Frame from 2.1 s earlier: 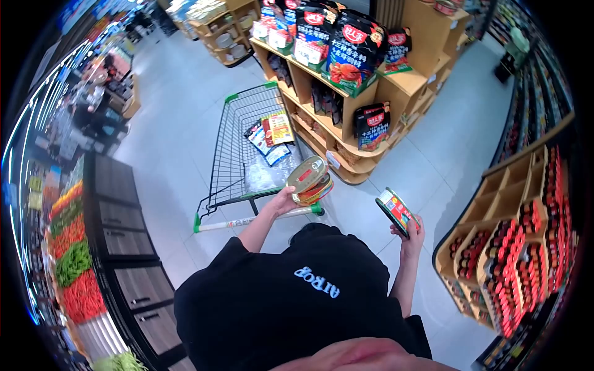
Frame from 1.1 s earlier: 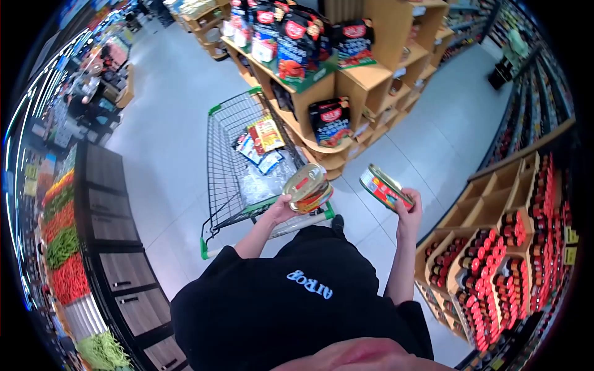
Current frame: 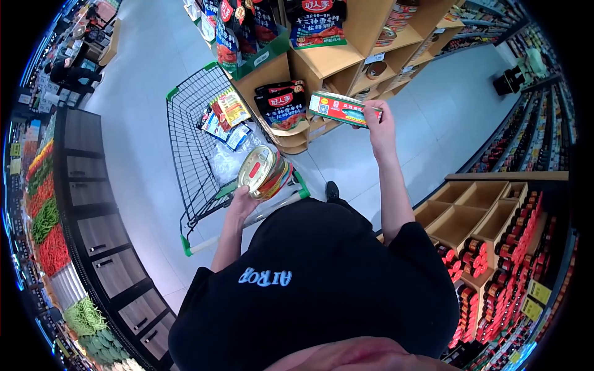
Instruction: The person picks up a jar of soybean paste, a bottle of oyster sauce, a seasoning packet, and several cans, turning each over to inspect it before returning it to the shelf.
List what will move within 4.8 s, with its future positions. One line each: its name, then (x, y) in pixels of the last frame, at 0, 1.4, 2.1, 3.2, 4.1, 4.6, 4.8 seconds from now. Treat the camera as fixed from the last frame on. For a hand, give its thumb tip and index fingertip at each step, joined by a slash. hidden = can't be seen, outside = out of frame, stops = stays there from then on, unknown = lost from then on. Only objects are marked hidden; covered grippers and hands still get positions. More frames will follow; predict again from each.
red and green oval fish can: (343, 109) (340, 63) (402, 136) (363, 246) (435, 86) (400, 30) (391, 28)
yellow and red oval fish can: (258, 169) (290, 167) (299, 156) (287, 164) (312, 156) (342, 163) (338, 168)
yellow and red oval fish can: (275, 180) (305, 181) (314, 172) (298, 182) (328, 171) (360, 171) (356, 175)
left hand: (246, 187)/(260, 171) (275, 187)/(284, 171) (281, 173)/(294, 160) (272, 181)/(286, 167) (303, 178)/(309, 163) (342, 184)/(336, 169) (341, 189)/(333, 175)
right hand: (365, 106)/(365, 106) (345, 77)/(349, 60) (414, 145)/(380, 126) (367, 231)/(335, 223) (432, 81)/(439, 69) (404, 27)/(407, 17) (396, 26)/(398, 16)

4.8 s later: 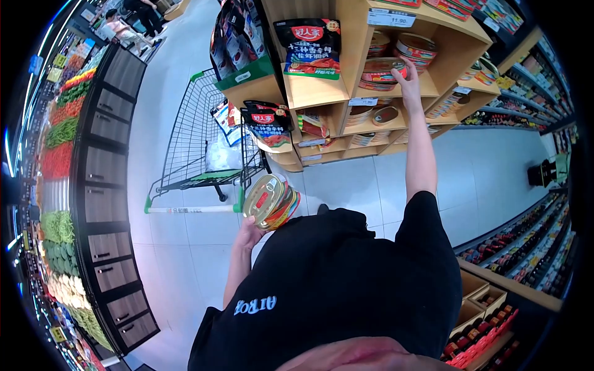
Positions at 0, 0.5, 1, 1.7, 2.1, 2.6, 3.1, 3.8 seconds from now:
yellow and red oval fish can: (266, 198) (266, 191) (264, 180) (259, 193) (266, 178) (283, 159) (288, 148) (309, 143)
yellow and red oval fish can: (282, 211) (280, 207) (275, 198) (263, 216) (256, 205) (251, 188) (255, 205) (269, 192)
left hand: (253, 218)/(265, 203) (251, 210)/(264, 195) (244, 195)/(264, 179) (246, 194)/(266, 192) (245, 193)/(255, 180) (235, 177)/(249, 165) (241, 172)/(253, 182) (253, 175)/(266, 174)
right hand: (392, 69)/(401, 57) (391, 82)/(398, 62) (291, 180)/(297, 142) (261, 207)/(282, 177) (273, 190)/(292, 168) (297, 165)/(316, 144) (312, 147)/(310, 134) (340, 145)/(325, 142)

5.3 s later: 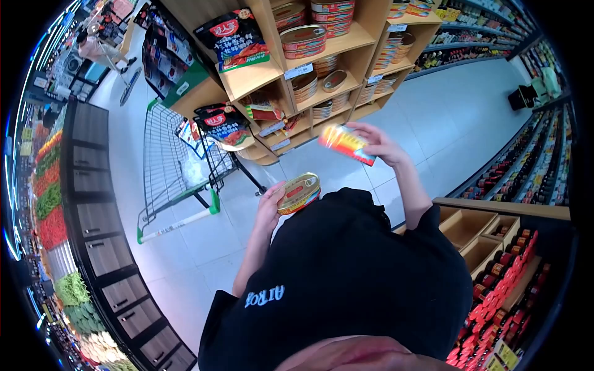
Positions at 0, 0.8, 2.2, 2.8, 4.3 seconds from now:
yellow and red oval fish can: (348, 144) (332, 81) (344, 62) (344, 62) hidden
yellow and red oval fish can: (298, 193) (322, 179) (343, 93) (346, 103) (337, 77)
left hand: (282, 190)/(285, 184) (310, 187)/(308, 185) (349, 106)/(315, 99) (344, 117)/(315, 100) (324, 227)/(325, 228)
right hand: (364, 150)/(350, 128) (342, 76)/(331, 71) (359, 89)/(340, 74) (355, 97)/(341, 88) (346, 81)/(340, 69)

